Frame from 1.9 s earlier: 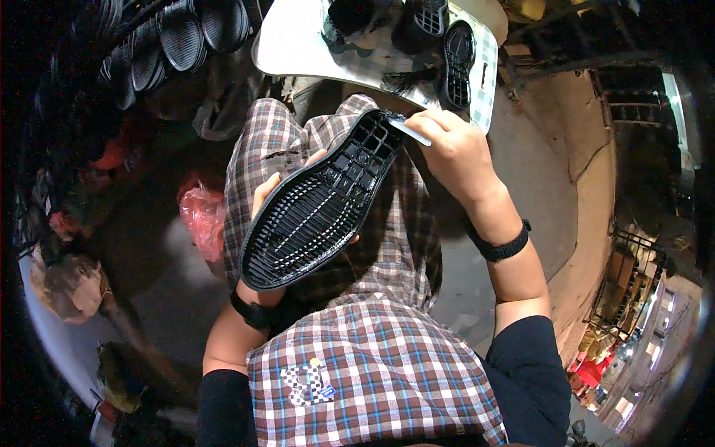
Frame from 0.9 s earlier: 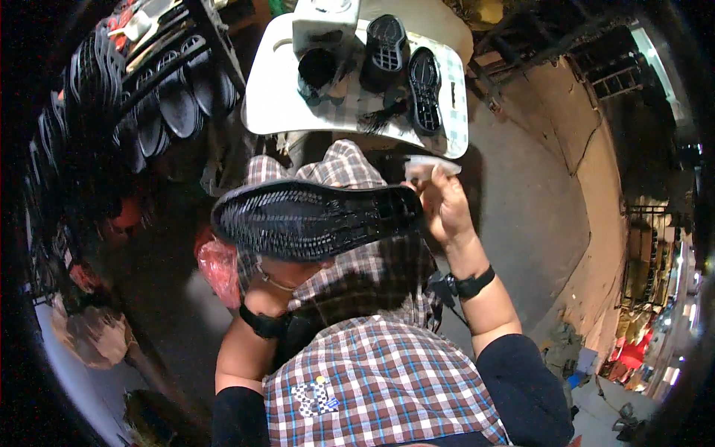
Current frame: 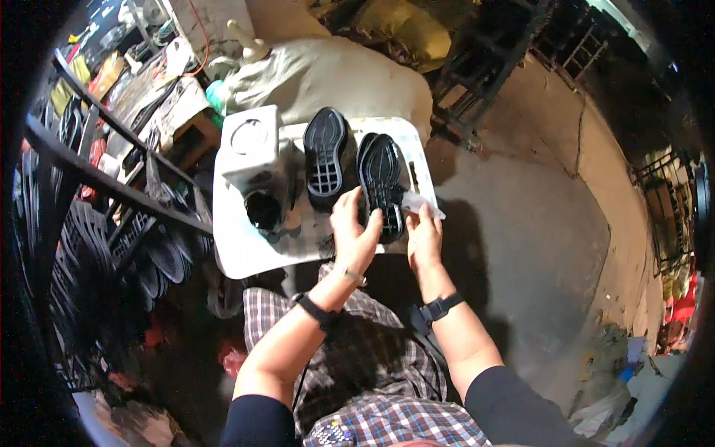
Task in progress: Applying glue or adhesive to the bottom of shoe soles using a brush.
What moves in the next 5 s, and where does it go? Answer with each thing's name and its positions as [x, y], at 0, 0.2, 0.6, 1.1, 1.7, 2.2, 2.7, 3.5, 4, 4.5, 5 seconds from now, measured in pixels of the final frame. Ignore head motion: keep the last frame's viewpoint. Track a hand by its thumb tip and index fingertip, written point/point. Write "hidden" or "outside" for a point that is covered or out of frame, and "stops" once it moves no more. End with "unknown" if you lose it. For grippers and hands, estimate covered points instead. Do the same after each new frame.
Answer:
glue brush with translucent white handle: [416, 202] [433, 197] [436, 183] [369, 17] [511, 151] [386, 169] [280, 199] [325, 302] [326, 297] [317, 339] [312, 202]
black rubber shoe sole: [325, 153] [325, 153] [319, 146] [336, 229] [326, 331] [337, 337] [279, 343] [306, 354] [312, 354] [308, 343] [307, 337]
left hand: [377, 208]/[357, 186] [353, 193]/[322, 166] [332, 187]/[300, 162] [342, 297]/[301, 259] [327, 389]/[292, 355] [333, 358]/[334, 334] [276, 375]/[286, 340] [308, 382]/[296, 330] [299, 369]/[300, 331] [270, 339]/[297, 320] [274, 339]/[301, 324]
right hand: [428, 205]/[424, 199] [441, 201]/[436, 195] [449, 186]/[438, 183] [384, 15]/[371, 17] [518, 148]/[515, 151] [394, 164]/[389, 165] [283, 202]/[279, 198] [326, 295]/[325, 287] [328, 290]/[326, 284] [313, 330]/[311, 324] [311, 196]/[315, 190]

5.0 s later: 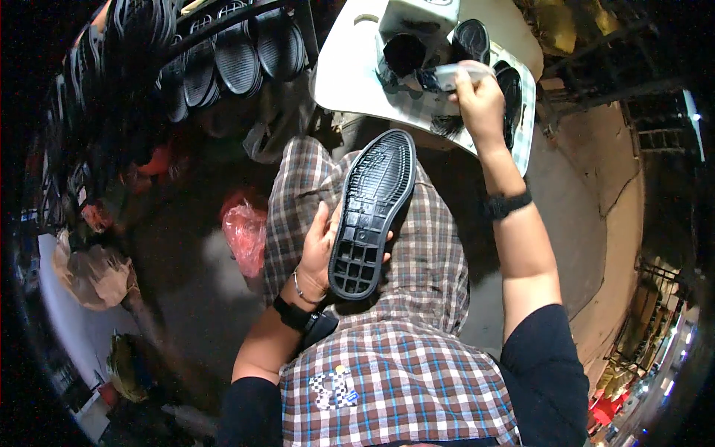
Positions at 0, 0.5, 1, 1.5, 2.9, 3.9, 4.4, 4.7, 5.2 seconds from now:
glue brush with translucent white handle: [450, 77] [430, 85] [397, 192] [378, 236] [424, 172] [443, 61] [358, 272] [342, 282] [352, 258]
black rubber shoe sole: [372, 212] [363, 189] [367, 188] [368, 188] [391, 243] [335, 220] [366, 206] [367, 212] [365, 212]
left hand: [321, 203]/[367, 196] [307, 184]/[356, 171] [314, 179]/[363, 168] [319, 172]/[366, 164] [356, 241]/[404, 244] [368, 230]/[380, 202] [335, 182]/[374, 172] [329, 185]/[376, 174] [337, 196]/[373, 188]
right hand: [457, 70]/[456, 70] [438, 74]/[433, 74] [403, 181]/[397, 173] [380, 231]/[375, 218] [436, 175]/[426, 166] [453, 55]/[443, 62] [376, 280]/[362, 267] [361, 289]/[345, 279] [365, 259]/[351, 247]

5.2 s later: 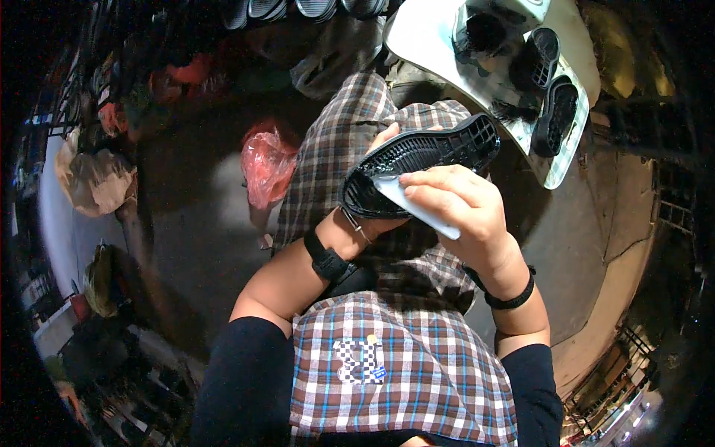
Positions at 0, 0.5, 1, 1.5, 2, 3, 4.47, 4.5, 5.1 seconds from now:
glue brush with translucent white handle: [408, 202] [469, 176] [506, 38] [457, 180] [390, 226] [468, 169] [526, 155] [521, 152] [432, 186]
black rubber shoe sole: [421, 163] [420, 158] [462, 150] [469, 133] [450, 165] [437, 162] [458, 179] [460, 177] [436, 170]
left hand: [398, 138]/[437, 142] [402, 127]/[449, 133] [388, 123]/[440, 129] [420, 144]/[449, 131] [393, 134]/[438, 134] [358, 132]/[412, 132] [395, 147]/[437, 146] [397, 146]/[438, 146] [430, 193]/[422, 143]
right hand: [420, 208]/[414, 189] [472, 180]/[466, 168] [512, 41]/[510, 37] [462, 190]/[462, 170] [408, 243]/[401, 221] [482, 176]/[477, 165] [526, 166]/[528, 157] [523, 164]/[526, 154] [441, 189]/[437, 173]

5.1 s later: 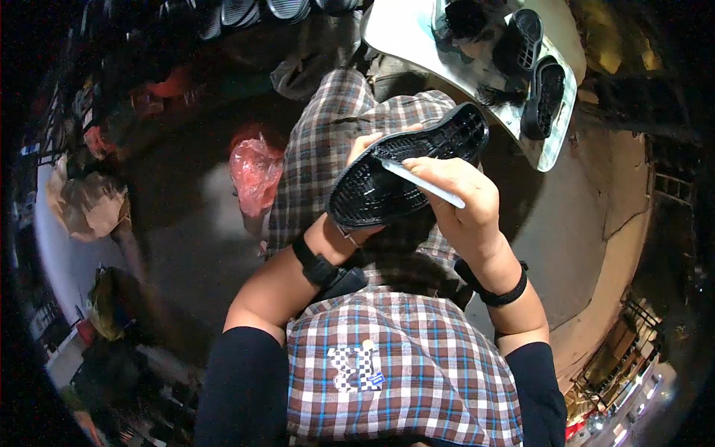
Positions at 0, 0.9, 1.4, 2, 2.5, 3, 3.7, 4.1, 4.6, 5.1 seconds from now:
glue brush with translucent white handle: [414, 180] [552, 187] [607, 162] [601, 128] [605, 163] [606, 166] [606, 173] [624, 186] [633, 207] [571, 86]
black rubber shoe sole: [408, 167] [516, 136] [593, 117] [572, 108] [570, 97] stops
black rubber shoe sole: [525, 40] [525, 40] [525, 40] [525, 40] [525, 40] [532, 33] [517, 24] [522, 67] [431, 172] [399, 181]
left hand: [414, 187]/[402, 135] [423, 99]/[470, 127] [556, 73]/[571, 105] [525, 117]/[511, 107] [518, 82]/[508, 65] [512, 63]/[487, 52] [511, 43]/[490, 43] [520, 76]/[505, 68] [393, 213]/[383, 143] [380, 204]/[370, 162]
right hand: [425, 181]/[418, 166] [541, 187]/[529, 172] [584, 165]/[582, 154] [577, 132]/[569, 120] [597, 163]/[592, 165] unknown

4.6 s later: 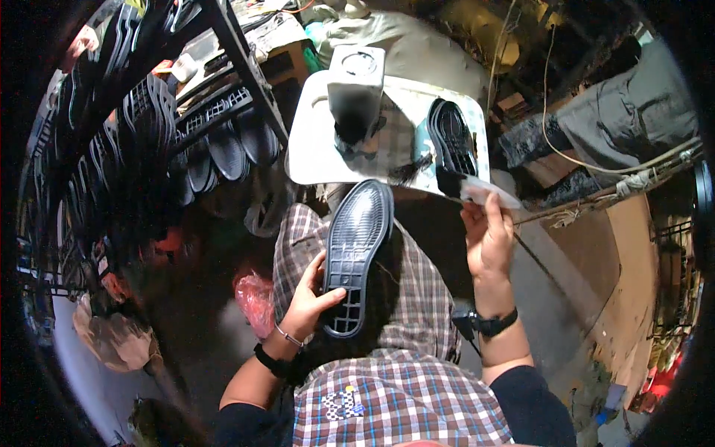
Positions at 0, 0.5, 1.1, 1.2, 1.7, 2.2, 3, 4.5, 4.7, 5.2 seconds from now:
glue brush with translucent white handle: [478, 191] [389, 158] [347, 112] [346, 113] [340, 119] [340, 119] [358, 131] [360, 229] [368, 205] [352, 233]
black rubber shoe sole: [355, 256] [349, 271] [342, 268] stops
left hand: [347, 292]/[330, 250] [346, 292]/[333, 267] [340, 298]/[327, 273] [340, 298]/[328, 273] [343, 303]/[330, 277] [345, 301]/[333, 275] [345, 302]/[324, 286] [334, 304]/[327, 261] [336, 306]/[325, 264] [329, 293]/[325, 261]
right hand: [495, 195]/[486, 187] [418, 150]/[409, 150] [360, 119]/[377, 115] [364, 118]/[379, 106] [364, 90]/[361, 67] [359, 106]/[345, 80] [366, 132]/[377, 124] [371, 215]/[370, 214] [382, 194]/[380, 192] [359, 218]/[357, 215]

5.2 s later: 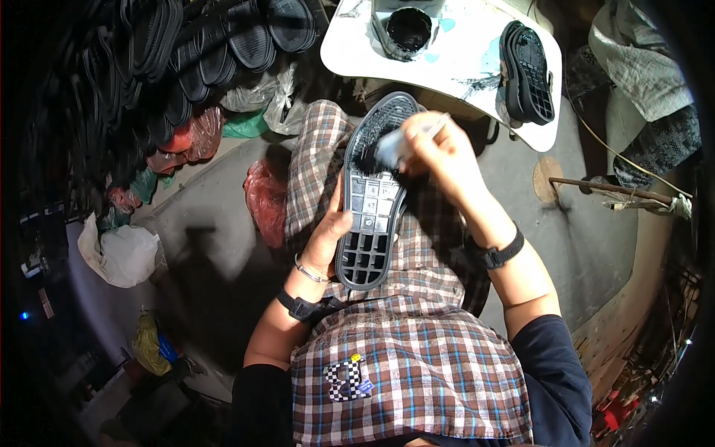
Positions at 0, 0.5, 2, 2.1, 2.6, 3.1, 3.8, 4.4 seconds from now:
glue brush with translucent white handle: [399, 144] [409, 123] [390, 194] [383, 227] [423, 176] [411, 153] [418, 134] [420, 133]
black rubber shoe sole: [375, 191] [377, 192] [376, 169] [370, 169] [382, 206] [392, 208] stops
left hand: [354, 216]/[355, 171] [319, 191]/[355, 168] [327, 161]/[367, 147] [323, 158]/[363, 144] [336, 197]/[378, 193] [349, 208]/[397, 211] [364, 215]/[405, 210] [361, 213]/[403, 212]
right hand: [410, 126]/[407, 121] [427, 109]/[424, 103] [398, 184]/[397, 175] [388, 219]/[386, 211] [432, 182]/[420, 169] [440, 163]/[415, 147] [447, 144]/[425, 130] [448, 145]/[427, 126]

